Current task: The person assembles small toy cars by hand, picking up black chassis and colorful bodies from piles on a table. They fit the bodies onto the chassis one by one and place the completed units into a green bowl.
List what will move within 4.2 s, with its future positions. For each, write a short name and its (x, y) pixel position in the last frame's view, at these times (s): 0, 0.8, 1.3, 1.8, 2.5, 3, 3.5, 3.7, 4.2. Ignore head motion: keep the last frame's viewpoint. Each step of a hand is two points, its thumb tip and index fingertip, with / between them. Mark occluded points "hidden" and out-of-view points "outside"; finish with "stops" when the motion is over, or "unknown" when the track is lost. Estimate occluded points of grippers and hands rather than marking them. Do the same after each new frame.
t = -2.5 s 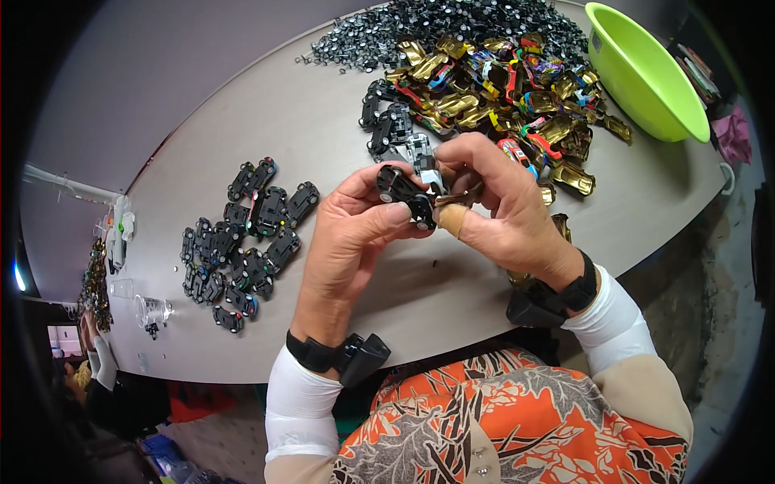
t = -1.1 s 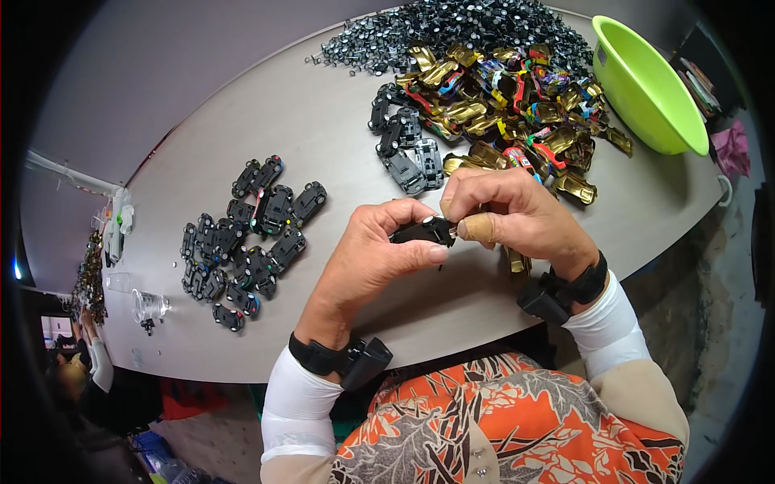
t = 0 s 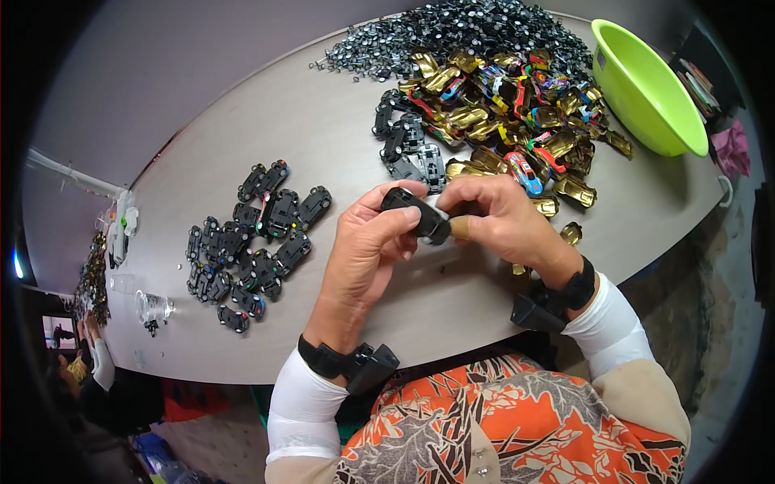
black toy car chassis: (415, 215) (429, 229) (433, 238) (223, 233) (219, 198) stops
black toy car chassis: (406, 171) (406, 171) (406, 171) (406, 171) (396, 144) (418, 211) (446, 240) (436, 230) (398, 211)
green and gold car body: (519, 266) (519, 266) (519, 266) (519, 266) (519, 266) (519, 266) (491, 228) (436, 200) (439, 187)
small metal hand tool: (453, 218) (458, 219) (458, 230) (489, 168) (503, 151) (529, 213) (499, 201) (458, 187) (480, 163)
left hand: (415, 210)/(416, 188) (442, 240)/(445, 216) (441, 255)/(444, 239) (226, 232)/(210, 211) (377, 153)/(376, 152) (411, 205)/(394, 203) (452, 235)/(453, 216) (435, 218)/(444, 200) (410, 202)/(404, 184)
right hand: (448, 223)/(439, 210) (461, 218)/(456, 208) (456, 237)/(452, 226) (493, 178)/(481, 158) (508, 159)/(499, 148) (535, 216)/(520, 201) (502, 204)/(496, 189) (458, 185)/(446, 156) (486, 170)/(463, 147)

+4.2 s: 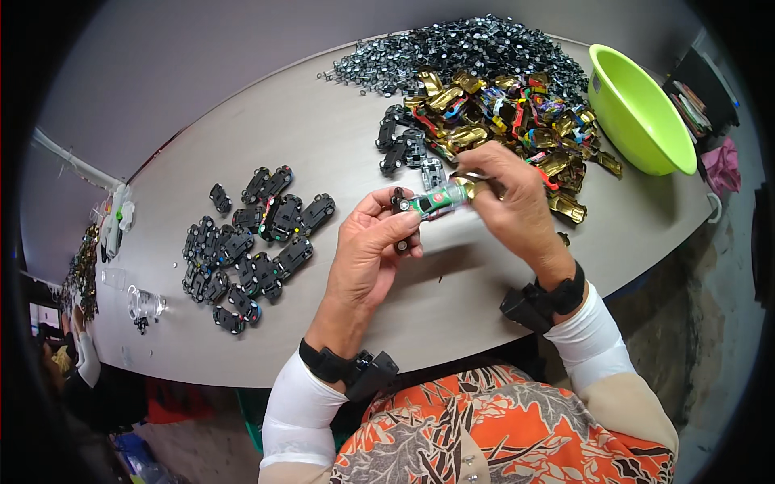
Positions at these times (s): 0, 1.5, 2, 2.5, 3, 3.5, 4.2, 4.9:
black toy car chassis: (401, 220) hidden (416, 216) (424, 224) (432, 220) (418, 235) (423, 245) (417, 235)
green and gold car body: (441, 198) (449, 189) (440, 193) (428, 212) (433, 209) (425, 218) (430, 238) hidden
small metal hand tool: (480, 178) (469, 202) (465, 207) (458, 221) (459, 222) (460, 210) (450, 241) (458, 220)
right hand: (484, 185)/(464, 162) (452, 215)/(464, 164) (448, 220)/(455, 174) (440, 231)/(433, 201) (438, 228)/(437, 205) (458, 220)/(460, 214) (450, 241)/(445, 232) (461, 225)/(454, 215)

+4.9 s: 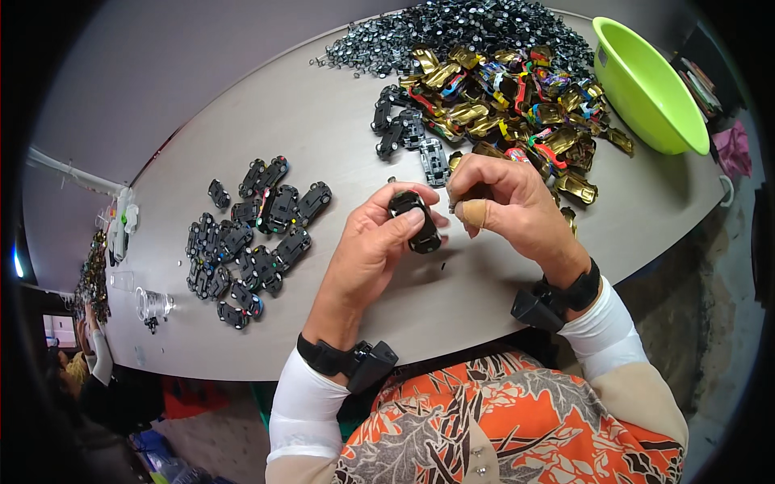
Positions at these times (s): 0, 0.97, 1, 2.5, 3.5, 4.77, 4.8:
black toy car chassis: (414, 221) (418, 243) (415, 244) hidden hidden hidden hidden
black toy car chassis: (390, 140) (390, 140) (390, 140) (413, 228) (420, 217) (414, 200) (415, 200)
yellow and gold car body: (473, 169) (473, 169) (473, 169) (433, 221) (428, 195) (433, 180) (432, 181)
small metal hand tool: (459, 204) (448, 233) (447, 233) (451, 210) (458, 204) stops
left hand: (424, 213)/(431, 192) (428, 250)/(428, 239) (424, 251)/(425, 239) (410, 199)/(417, 202) (414, 210)/(418, 190) (420, 215)/(409, 165) (420, 215)/(409, 166)
right hand: (462, 209)/(454, 199) (446, 243)/(440, 235) (444, 245)/(438, 237) (447, 220)/(442, 211) (445, 217)/(437, 195) (442, 211)/(445, 167) (442, 212)/(444, 169)

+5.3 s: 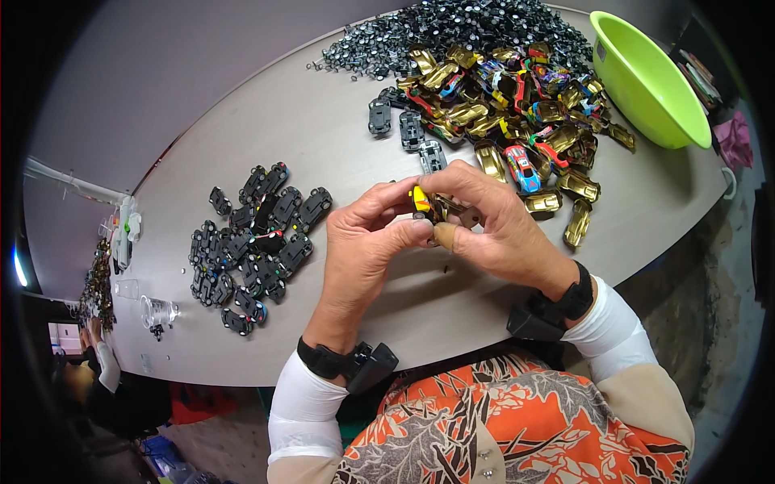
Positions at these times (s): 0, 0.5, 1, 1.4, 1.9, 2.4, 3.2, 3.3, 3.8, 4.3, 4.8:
black toy car chassis: (421, 215) (426, 224) (422, 236) (423, 234) (400, 219) (426, 221) (418, 247) (404, 251) (297, 160) stops
yellow and gold car body: (423, 201) (436, 204) (437, 221) (436, 218) (435, 214) (433, 210) hidden hidden hidden hidden hidden
black toy car chassis: (379, 117) (379, 117) (379, 117) (379, 117) (379, 117) (379, 117) (379, 117) (379, 117) (384, 114) (375, 167) (395, 217)
red, yellow and gold car body: (490, 163) (490, 163) (490, 163) (490, 163) (490, 163) (490, 163) (490, 163) (490, 163) (490, 163) (490, 163) (470, 168)
small metal hand tool: (455, 211) (459, 205) (459, 230) (451, 229) (461, 201) (462, 216) (443, 240) (432, 243) (488, 159) hidden hidden
left hand: (427, 226)/(418, 176) (428, 221)/(432, 188) (444, 253)/(442, 234) (437, 247)/(438, 232) (409, 206)/(407, 189) (436, 233)/(441, 214) (426, 258)/(425, 245) (409, 261)/(409, 244) (378, 115)/(366, 111) (379, 171)/(374, 153) (408, 210)/(408, 191)
right hand: (440, 228)/(426, 194) (449, 214)/(447, 192) (466, 239)/(453, 232) (450, 228)/(443, 221) (463, 210)/(451, 199) (468, 227)/(455, 217) (440, 249)/(427, 240) (440, 247)/(424, 238) (484, 164)/(479, 153) (453, 193)/(435, 175) (482, 177)/(483, 172)

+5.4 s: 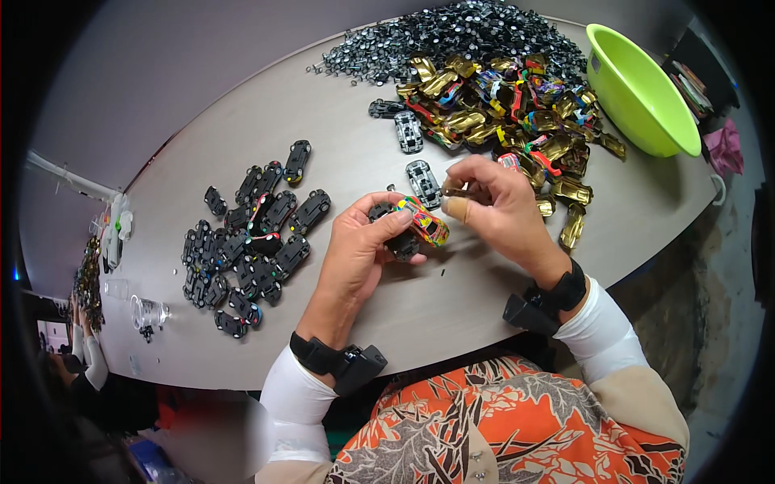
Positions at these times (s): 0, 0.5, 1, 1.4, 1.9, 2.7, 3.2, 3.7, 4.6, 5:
black toy car chassis: (395, 232) (401, 231) (410, 238) (398, 218) (413, 223) (415, 215) (412, 213) (421, 222) (418, 232) (419, 246)
red, yellow and gold car body: (423, 223) (421, 213) (438, 194) (454, 189) (440, 209) (444, 199) (440, 198) (424, 211) (434, 222) (433, 235)
small metal hand tool: (457, 192) (441, 217) (455, 200) (472, 193) (461, 214) (464, 207) (460, 211) (449, 226) (456, 209) (449, 242)
left hand: (408, 210)/(405, 198) (415, 216)/(411, 203) (432, 241)/(434, 225) (402, 218)/(406, 190) (423, 232)/(418, 208) (409, 220)/(410, 184) (406, 223)/(403, 181) (421, 231)/(414, 187) (433, 249)/(429, 221) (439, 263)/(433, 241)
right hand: (445, 209)/(445, 183) (443, 223)/(431, 199) (443, 203)/(445, 184) (452, 199)/(457, 170) (444, 226)/(439, 194) (446, 217)/(447, 174) (446, 218)/(450, 167) (442, 230)/(421, 195) (459, 217)/(456, 217) (450, 246)/(444, 243)

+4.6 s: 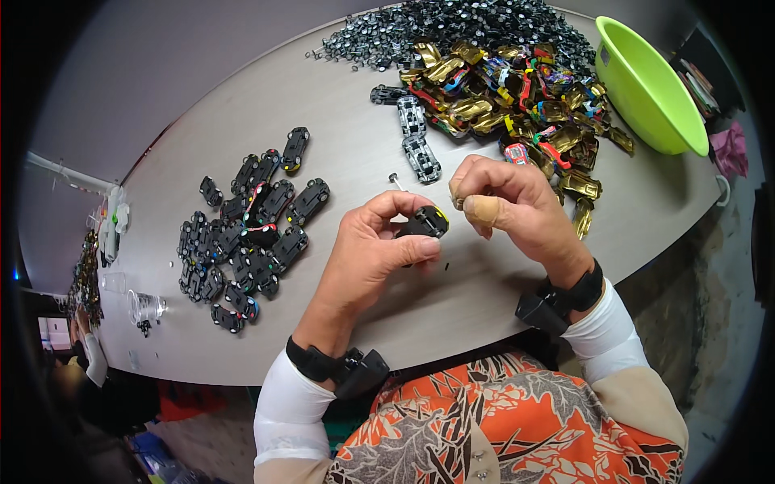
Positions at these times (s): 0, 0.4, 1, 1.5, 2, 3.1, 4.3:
black toy car chassis: (421, 225) (422, 240) (407, 219) (412, 230) (426, 243) (316, 190) (316, 190)
gray and black toy car chassis: (421, 159) (421, 159) (421, 159) (421, 159) (421, 159) (435, 168) (417, 205)
red and blue car body: (517, 156) (517, 156) (517, 156) (517, 156) (517, 156) (519, 156) (485, 178)
small metal hand tool: (463, 201) (454, 235) (451, 209) (456, 216) (451, 234) hidden (490, 173)
left hand: (437, 242)/(433, 213) (443, 257)/(437, 234) (414, 221)/(405, 194) (432, 223)/(433, 204) (443, 252)/(443, 233) (395, 176)/(416, 153) (406, 197)/(413, 178)
right hand: (465, 210)/(462, 210) (455, 239)/(448, 236) (454, 216)/(444, 206) (463, 223)/(459, 216) (458, 240)/(448, 235) (512, 164)/(514, 153) (490, 183)/(476, 159)

